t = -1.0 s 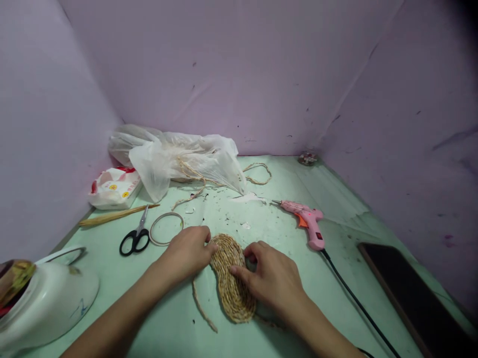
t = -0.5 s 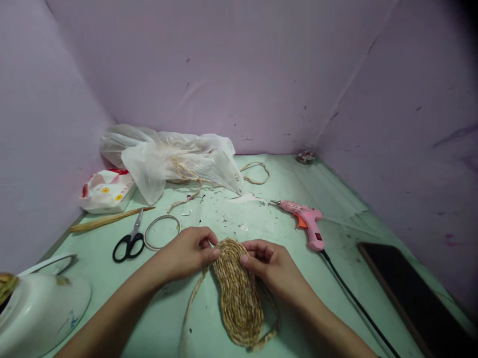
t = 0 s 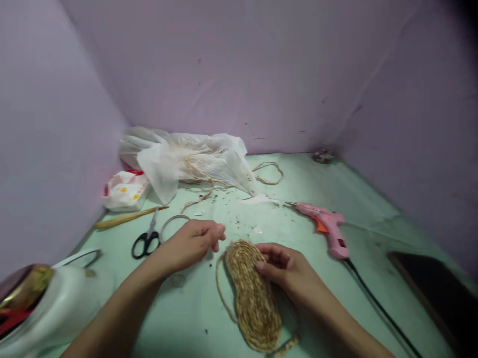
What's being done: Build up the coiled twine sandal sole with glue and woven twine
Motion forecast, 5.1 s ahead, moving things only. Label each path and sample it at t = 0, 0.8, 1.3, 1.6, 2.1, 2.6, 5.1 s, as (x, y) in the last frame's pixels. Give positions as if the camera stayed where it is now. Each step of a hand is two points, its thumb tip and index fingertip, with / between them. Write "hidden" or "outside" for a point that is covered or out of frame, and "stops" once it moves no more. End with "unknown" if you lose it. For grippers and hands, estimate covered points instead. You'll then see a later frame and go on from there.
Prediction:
coiled twine sandal sole: (252, 295) (260, 280) (264, 282) (261, 284) (267, 278) (274, 270) (275, 279)
black-handled scissors: (149, 238) (149, 226) (149, 219) (164, 194) (200, 210) (230, 256) (240, 280)
left hand: (225, 225)/(223, 244) (155, 231)/(155, 233) (148, 221)/(144, 224) (170, 207)/(159, 194) (196, 203)/(209, 203) (240, 260)/(244, 247) (226, 301)/(237, 289)
right hand: (256, 269)/(253, 254) (262, 258)/(260, 242) (263, 258)/(261, 244) (258, 258)/(254, 247) (264, 251)/(261, 243) (268, 251)/(266, 243) (269, 259)/(264, 255)

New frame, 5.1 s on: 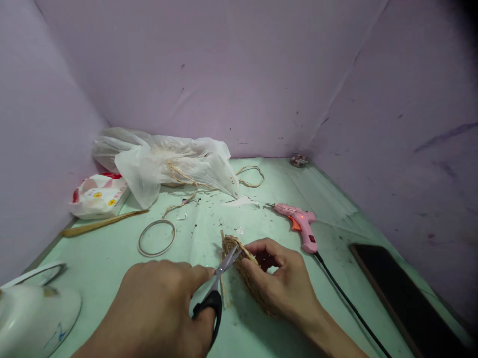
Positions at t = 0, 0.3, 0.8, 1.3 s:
black-handled scissors: (217, 281) (216, 280) (210, 274) (210, 269)
left hand: (203, 305)/(215, 292) (204, 300)/(214, 285) (192, 300)/(200, 292) (190, 287)/(199, 286)

